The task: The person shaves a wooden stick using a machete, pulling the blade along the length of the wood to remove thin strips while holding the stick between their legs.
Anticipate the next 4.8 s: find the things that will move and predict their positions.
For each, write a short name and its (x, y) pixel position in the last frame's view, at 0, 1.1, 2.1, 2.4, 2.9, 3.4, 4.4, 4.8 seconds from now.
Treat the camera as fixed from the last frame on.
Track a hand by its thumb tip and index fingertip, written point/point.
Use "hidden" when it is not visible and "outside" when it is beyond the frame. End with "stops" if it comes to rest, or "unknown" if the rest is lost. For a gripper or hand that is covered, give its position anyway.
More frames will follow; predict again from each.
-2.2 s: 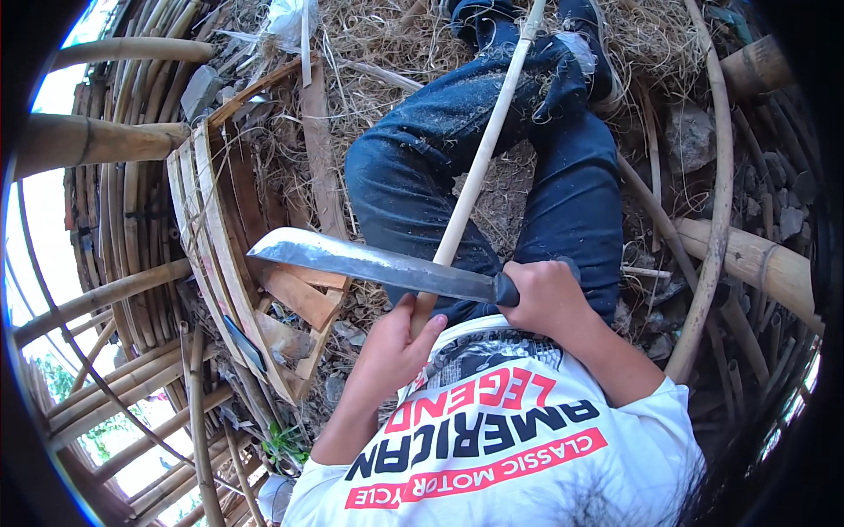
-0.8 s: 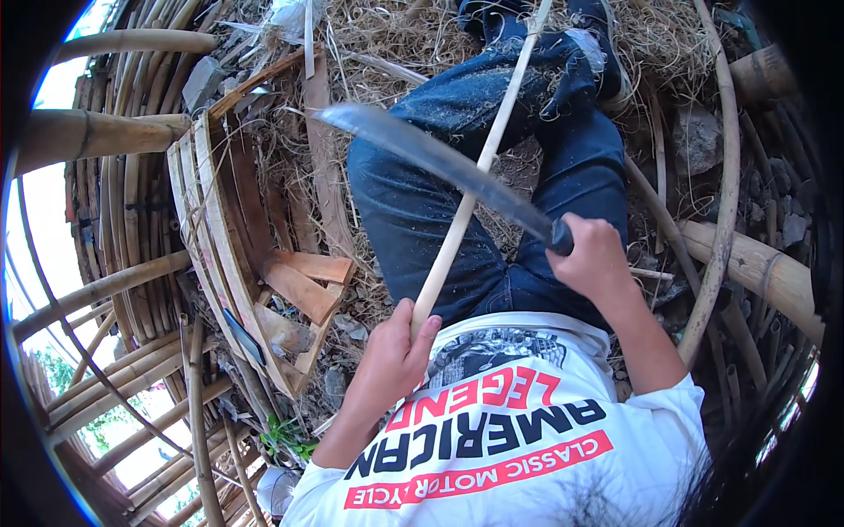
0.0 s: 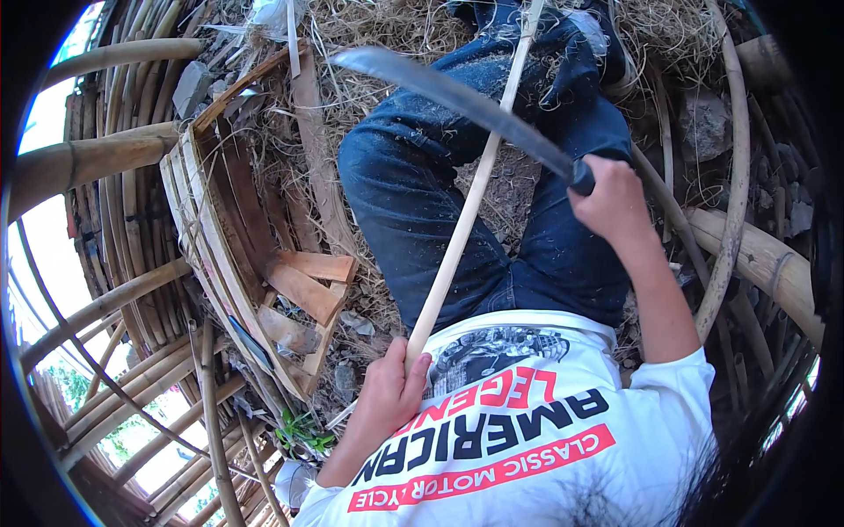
machete with black handle: (481, 112) (437, 218) (459, 140) (412, 307) (418, 309) (423, 290) (483, 158) (420, 266)
long thin wooden stick: (479, 184) (466, 164) (463, 168) (469, 164) (478, 166) (476, 169) (473, 187) (482, 174)
left hand: (427, 351)/(409, 360) (411, 352)/(400, 364) (410, 348)/(410, 353) (416, 335)/(403, 327) (426, 335)/(417, 322) (424, 335)/(413, 319) (423, 343)/(415, 343) (432, 337)/(424, 336)
right hand: (574, 179)/(583, 173) (529, 231)/(541, 215) (553, 197)/(566, 188) (503, 314)/(512, 297) (511, 312)/(520, 297) (522, 294)/(532, 280) (573, 227)/(586, 216) (524, 281)/(536, 268)

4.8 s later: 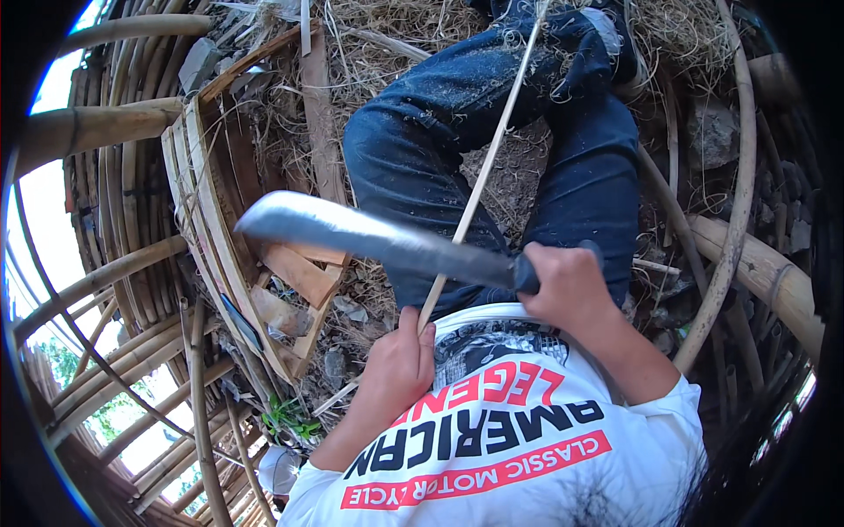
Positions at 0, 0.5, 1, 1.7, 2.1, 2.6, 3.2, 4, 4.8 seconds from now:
machete with black handle: (419, 250) (460, 125) (469, 117) (454, 143) (457, 118) (448, 118) (444, 134) (414, 175) (394, 282)
long thin wooden stick: (488, 161) (475, 163) (481, 153) (478, 124) (487, 105) (490, 97) (484, 97) (485, 99) (501, 119)
left hand: (428, 324)/(420, 322) (412, 335)/(408, 333) (415, 338)/(410, 335) (406, 338)/(403, 334) (407, 337)/(403, 335) (406, 332)/(403, 332) (398, 328)/(397, 329) (407, 319)/(398, 322) (450, 336)/(449, 318)
right hand: (524, 272)/(537, 259) (565, 175)/(577, 169) (565, 171)/(578, 162) (548, 172)/(556, 155) (547, 163)/(554, 147) (541, 159)/(551, 144) (544, 160)/(558, 147) (488, 242)/(514, 227) (459, 333)/(499, 294)

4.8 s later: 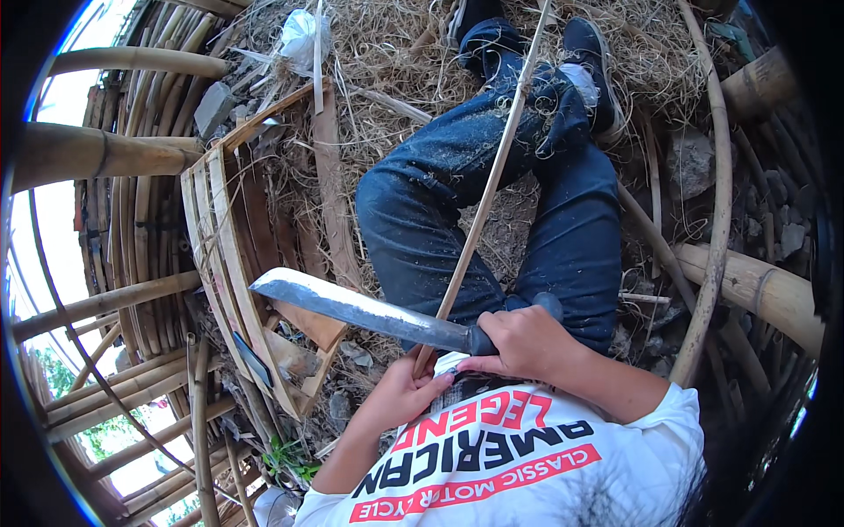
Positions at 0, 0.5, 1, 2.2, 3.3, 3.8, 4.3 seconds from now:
machete with black handle: (402, 323) (418, 287) (428, 275) (449, 215) (463, 162) (485, 124) (486, 108)
long thin wooden stick: (494, 178) (493, 179) (493, 184) (487, 190) (486, 204) (491, 199) (492, 193)
left hand: (452, 370)/(451, 355) (432, 355)/(435, 365) (433, 356)/(436, 365) (427, 359)/(430, 369) (425, 382)/(425, 388) stops
right hand: (461, 367)/(496, 332) (477, 343)/(514, 312) (488, 332)/(525, 302) (509, 270)/(547, 265) (519, 202)/(559, 202) (529, 164)/(566, 172) (526, 149)/(564, 156)

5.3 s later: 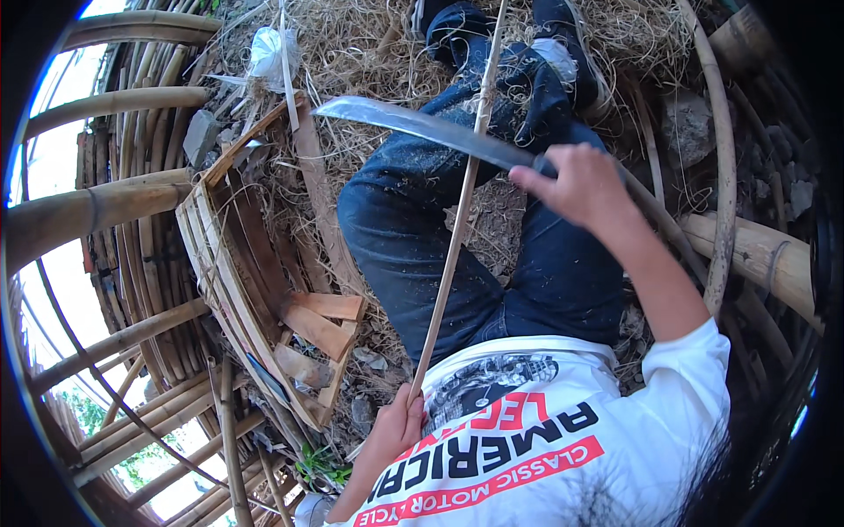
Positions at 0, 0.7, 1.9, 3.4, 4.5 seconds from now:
machete with black handle: (459, 138) (454, 137) (390, 278) (456, 150) (506, 47)
long thin wooden stick: (467, 195) (470, 190) (464, 181) (493, 183) (507, 98)
left hand: (421, 395)/(418, 394) (423, 386)/(422, 388) (423, 351)/(424, 356) (500, 351)/(482, 341) (469, 320)/(462, 319)
right hand: (512, 175)/(557, 176) (492, 212)/(542, 180) (467, 323)/(477, 311) (551, 217)/(563, 209) (584, 90)/(589, 84)

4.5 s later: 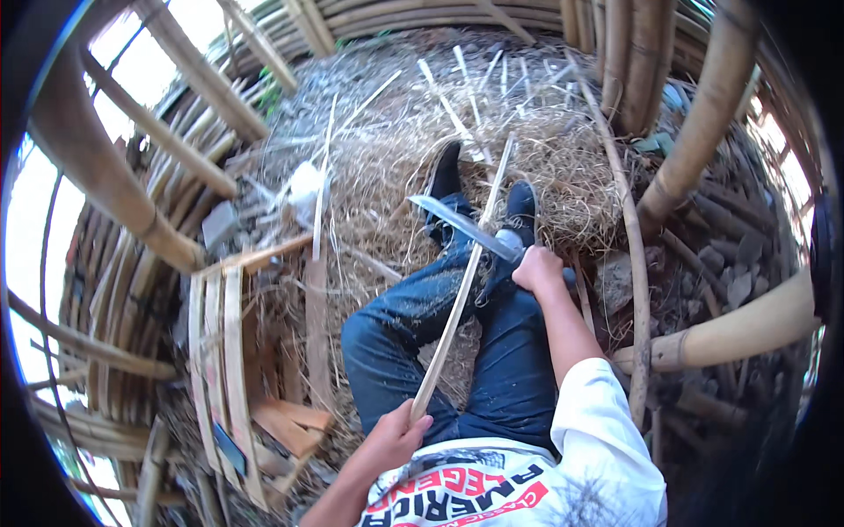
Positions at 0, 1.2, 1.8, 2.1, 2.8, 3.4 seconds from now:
machete with black handle: (477, 233) (343, 356) (351, 365) (367, 349) (444, 269) (443, 287)
long thin wooden stick: (471, 270) (444, 271) (454, 270) (455, 272) (447, 295) (416, 297)
left hand: (429, 415)/(423, 418) (367, 408)/(357, 406) (383, 411)/(376, 404) (387, 406)/(377, 408) (402, 429)/(388, 414) (361, 397)/(360, 393)
right hand: (527, 265)/(533, 260) (411, 413)/(419, 400) (428, 392)/(433, 383) (444, 381)/(447, 373) (468, 333)/(477, 324) (462, 355)/(474, 352)

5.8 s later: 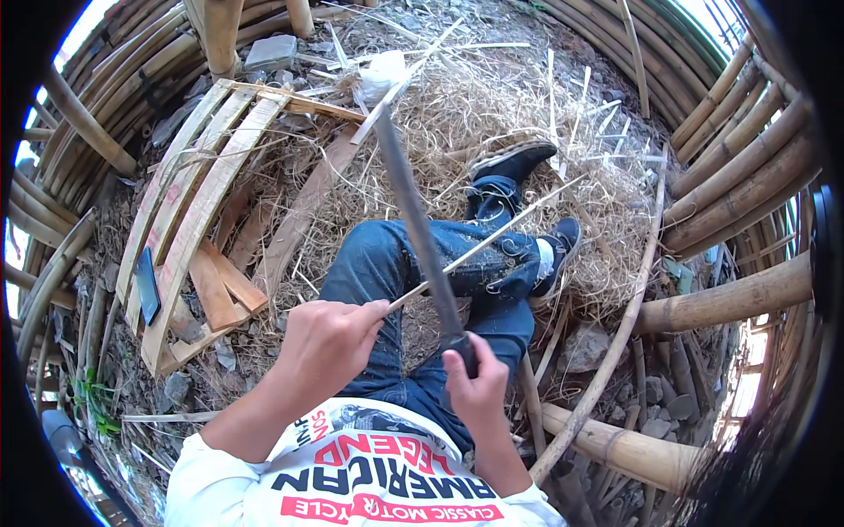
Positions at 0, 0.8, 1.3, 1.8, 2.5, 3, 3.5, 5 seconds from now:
machete with black handle: (425, 250) (396, 262) (473, 250) (515, 238) (523, 240) (498, 245) (434, 255) (390, 278)
long thin wooden stick: (481, 245) (478, 247) (473, 248) (481, 258) (483, 262) (471, 253) (471, 251) (453, 267)
left hand: (376, 322)/(383, 308) (370, 325)/(377, 310) (371, 330)/(378, 313) (373, 344)/(380, 329) (374, 350)/(384, 333) (357, 336)/(363, 317) (355, 328)/(367, 307) (353, 332)/(367, 309)
right hand: (448, 348)/(456, 335) (426, 349)/(443, 333) (474, 317)/(474, 320) (519, 289)/(512, 296) (523, 288)/(516, 294) (503, 303)/(504, 305) (454, 338)/(470, 329) (421, 369)/(442, 350)

